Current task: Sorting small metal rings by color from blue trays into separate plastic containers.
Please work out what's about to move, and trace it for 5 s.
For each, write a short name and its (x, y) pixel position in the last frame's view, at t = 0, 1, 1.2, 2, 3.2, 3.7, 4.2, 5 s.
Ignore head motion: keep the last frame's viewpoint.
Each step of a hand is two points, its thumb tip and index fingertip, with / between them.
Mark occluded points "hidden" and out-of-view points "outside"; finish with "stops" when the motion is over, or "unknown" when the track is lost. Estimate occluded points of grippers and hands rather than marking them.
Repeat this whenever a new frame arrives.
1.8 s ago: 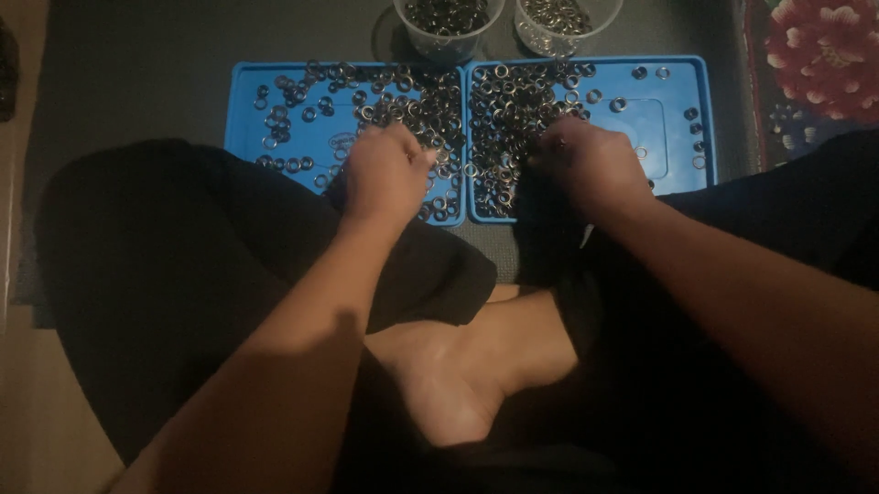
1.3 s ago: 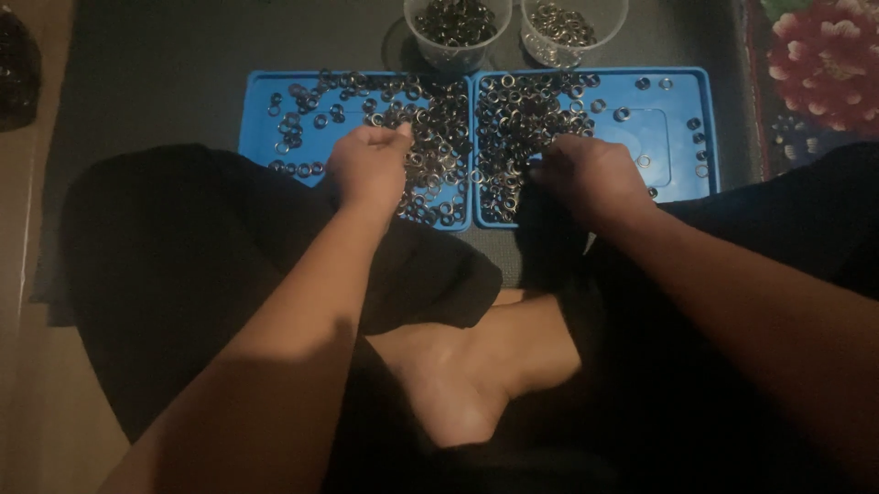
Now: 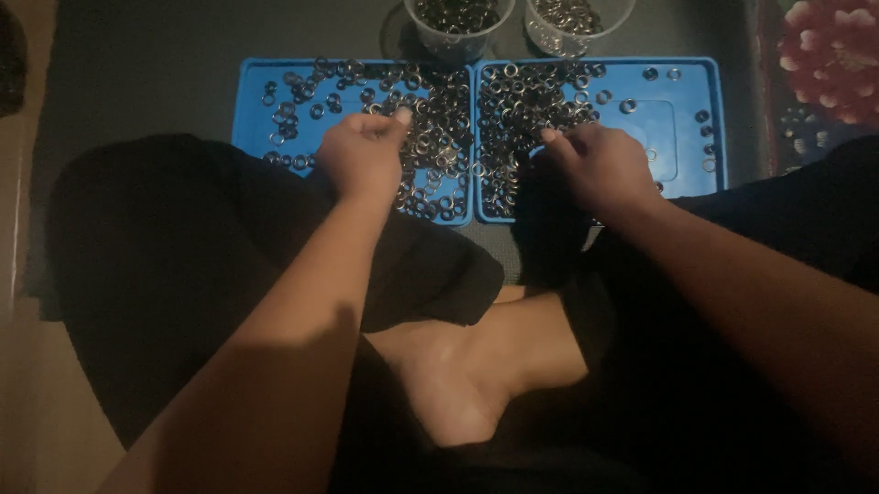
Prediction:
bunch of dark metal rings: (382, 129) (404, 148) (394, 136) (396, 132) (423, 146) (420, 145) (430, 154) outside
bunch of dark metal rings: (563, 141) (553, 160) (552, 170) (567, 161) (549, 154) (552, 152) (555, 161) (550, 155)
left hand: (402, 121)/(389, 130) (418, 147)/(409, 159) (406, 128)/(404, 146) (410, 119)/(422, 143) (429, 141)/(436, 153) (434, 153)/(434, 146) (445, 164)/(448, 154) outside
right hand: (548, 138)/(566, 149) (543, 165)/(552, 161) (544, 183)/(549, 177) (561, 175)/(567, 174) (544, 163)/(543, 156) (541, 161)/(543, 150) (552, 171)/(544, 165) (545, 162)/(539, 155)

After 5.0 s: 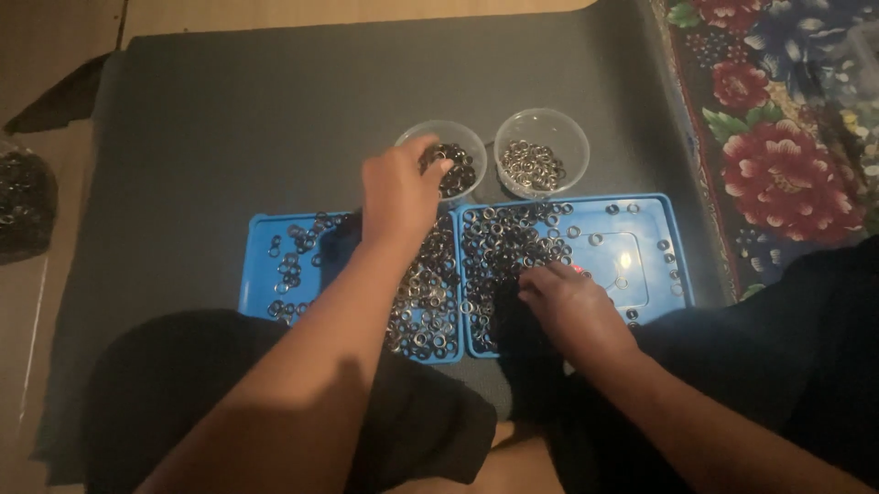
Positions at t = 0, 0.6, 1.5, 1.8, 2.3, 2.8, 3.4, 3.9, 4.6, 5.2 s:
bunch of dark metal rings: (533, 288) (455, 188) hidden hidden hidden hidden hidden hidden hidden hidden
bunch of dark metal rings: hidden hidden hidden (401, 285) (419, 290) (397, 267) (382, 276) (373, 271) (388, 283) (360, 267)
bunch of dark metal rings: hidden hidden hidden (541, 274) (558, 271) (542, 282) (564, 279) (569, 268) (564, 267) (558, 271)
left hand: (445, 162)/(435, 148) (405, 285)/(404, 271) (423, 295)/(411, 290) (419, 289)/(408, 286) (425, 300)/(422, 291) (405, 263)/(411, 257) (407, 281)/(380, 274) (390, 262)/(377, 265) (411, 286)/(392, 283) (376, 260)/(363, 259)
right hand: (528, 296)/(523, 287) (450, 196)/(447, 186) (536, 295)/(533, 275) (542, 295)/(540, 282) (545, 273)/(542, 269) (540, 295)/(541, 276) (557, 286)/(558, 276) (555, 269)/(569, 263) (548, 270)/(556, 265) (544, 275)/(553, 271)

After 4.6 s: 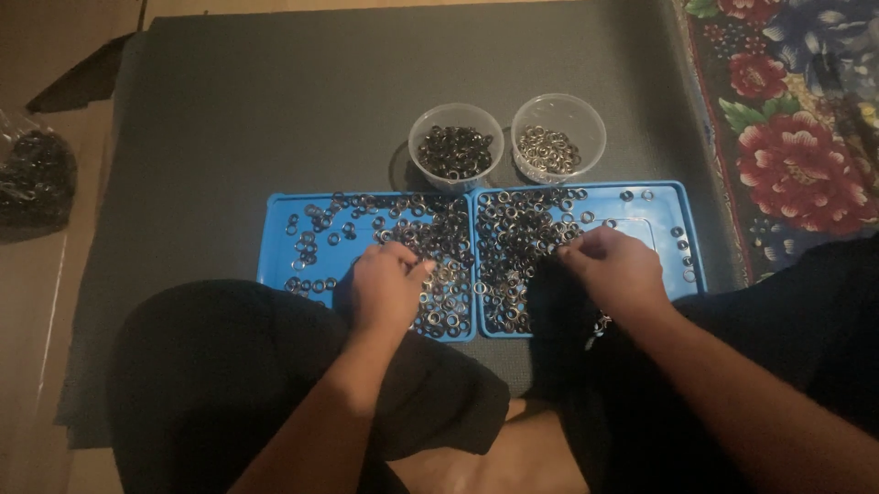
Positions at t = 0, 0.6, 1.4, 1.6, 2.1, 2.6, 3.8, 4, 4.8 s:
bunch of dark metal rings: (408, 265) (381, 249) (391, 252) (380, 243) (406, 248) (395, 246) (422, 266) (422, 266) (413, 250)
bunch of dark metal rings: (584, 251) (578, 255) (585, 255) (585, 255) (592, 256) (566, 266) (585, 235) (576, 234) (576, 243)
left hand: (431, 268)/(412, 265) (398, 242)/(385, 241) (406, 244)/(395, 249) (402, 235)/(389, 237) (431, 251)/(412, 244) (423, 247)/(408, 248) (443, 274)/(426, 262) (435, 270)/(428, 265) (431, 235)/(422, 247)
right hand: (568, 254)/(575, 250) (563, 258)/(572, 256) (563, 259)/(571, 260) (564, 261)/(575, 257) (606, 230)/(583, 241) (541, 279)/(562, 266) (580, 245)/(580, 234) (561, 238)/(562, 220) (571, 234)/(574, 235)

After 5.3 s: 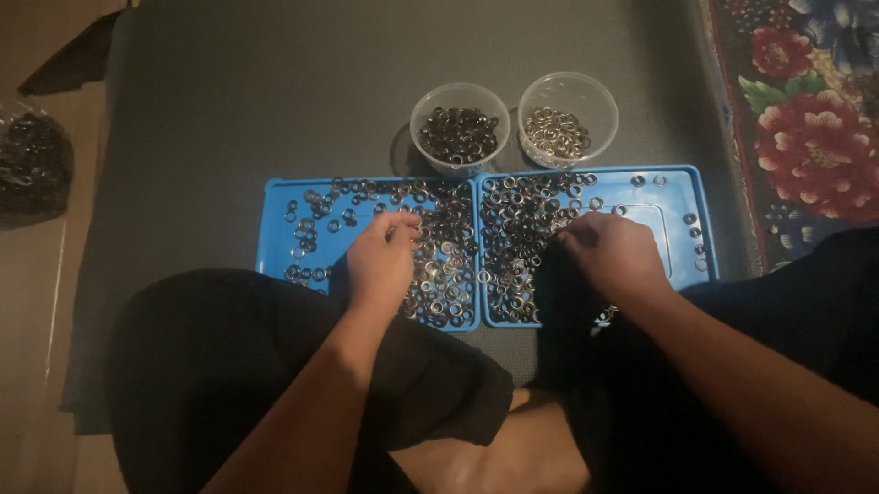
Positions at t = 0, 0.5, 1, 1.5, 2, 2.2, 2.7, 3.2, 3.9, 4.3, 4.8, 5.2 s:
bunch of dark metal rings: (396, 232) (417, 244) (400, 235) (390, 229) (393, 225) (403, 229) (396, 236) (391, 235) (377, 237) (388, 230) (416, 243) (424, 250)
bunch of dark metal rings: (580, 237) (581, 234) (593, 236) (567, 252) (585, 239) (592, 236) (559, 256) (561, 253) (565, 258) (574, 248) (555, 258) (549, 259)
left hand: (400, 233)/(418, 228) (437, 251)/(417, 235) (424, 229)/(412, 231) (403, 208)/(408, 225) (389, 216)/(403, 209) (401, 220)/(413, 215) (425, 225)/(414, 229) (411, 235)/(394, 235) (390, 231)/(377, 237) (384, 213)/(398, 215) (443, 244)/(422, 244) (444, 250)/(430, 251)
right hand: (573, 242)/(571, 229) (558, 228)/(572, 234) (602, 211)/(588, 214) (559, 258)/(560, 246) (577, 252)/(570, 227) (596, 209)/(582, 212) (548, 259)/(554, 253) (544, 259)/(557, 251) (560, 266)/(561, 258) (556, 229)/(561, 231) (547, 267)/(553, 264) (534, 270)/(549, 260)

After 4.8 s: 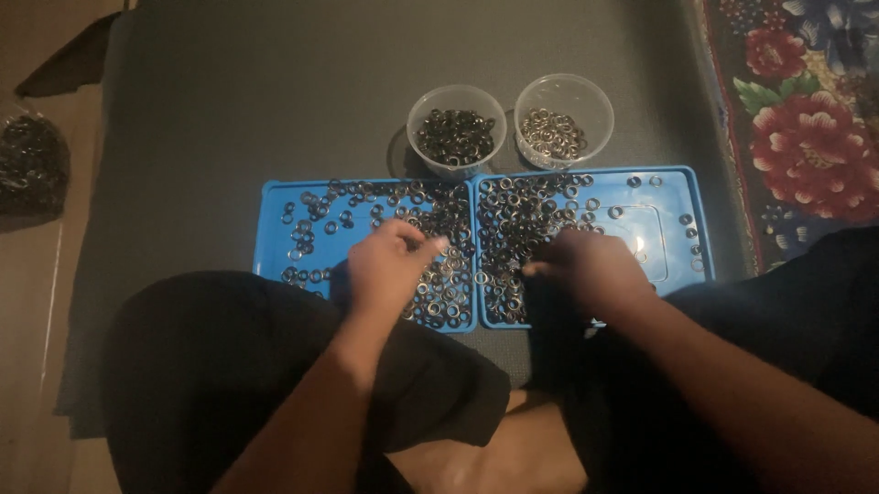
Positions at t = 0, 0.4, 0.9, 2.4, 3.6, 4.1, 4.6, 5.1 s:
bunch of dark metal rings: (411, 246) (419, 252) (431, 254) (426, 247) hidden hidden hidden hidden
bunch of dark metal rings: (549, 259) (544, 260) (555, 251) (552, 257) (560, 260) (488, 164) (462, 131) hidden
left hand: (438, 246)/(417, 246) (439, 252)/(425, 253) (458, 271)/(440, 255) (441, 249)/(433, 244) (426, 187)/(418, 183) (394, 226)/(392, 228) (395, 230)/(397, 231) (460, 256)/(458, 221)
right hand: (541, 269)/(547, 265) (528, 272)/(544, 261) (550, 255)/(556, 253) (550, 264)/(548, 255) (561, 271)/(556, 266) (472, 178)/(478, 173) (459, 142)/(461, 133) (535, 258)/(521, 224)

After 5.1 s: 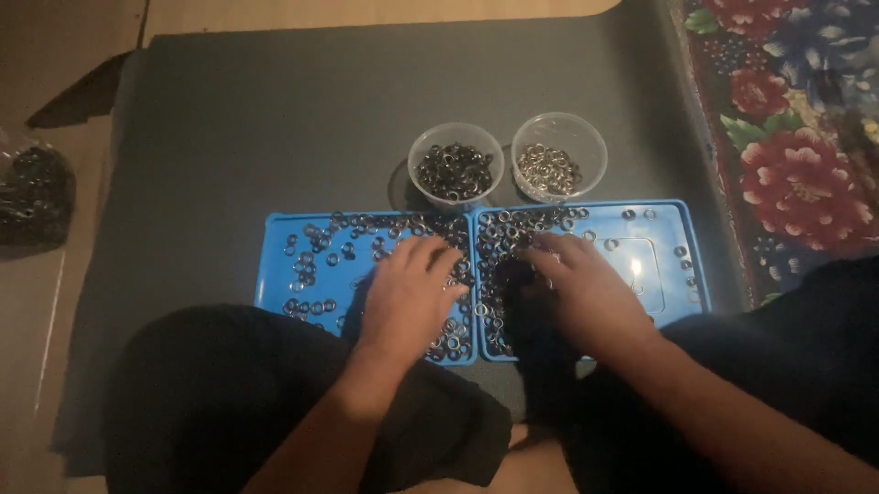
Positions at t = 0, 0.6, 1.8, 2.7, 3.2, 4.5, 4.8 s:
left hand: (461, 286)/(459, 251) (467, 289)/(444, 242) (472, 289)/(433, 236) (437, 276)/(436, 256) (433, 271)/(426, 258) (419, 271)/(417, 263) (417, 270)/(409, 264)
right hand: (536, 288)/(522, 255) (500, 309)/(498, 254) (513, 303)/(534, 244) (547, 290)/(535, 266) (551, 292)/(546, 278) (558, 283)/(557, 257) (559, 276)/(563, 266)

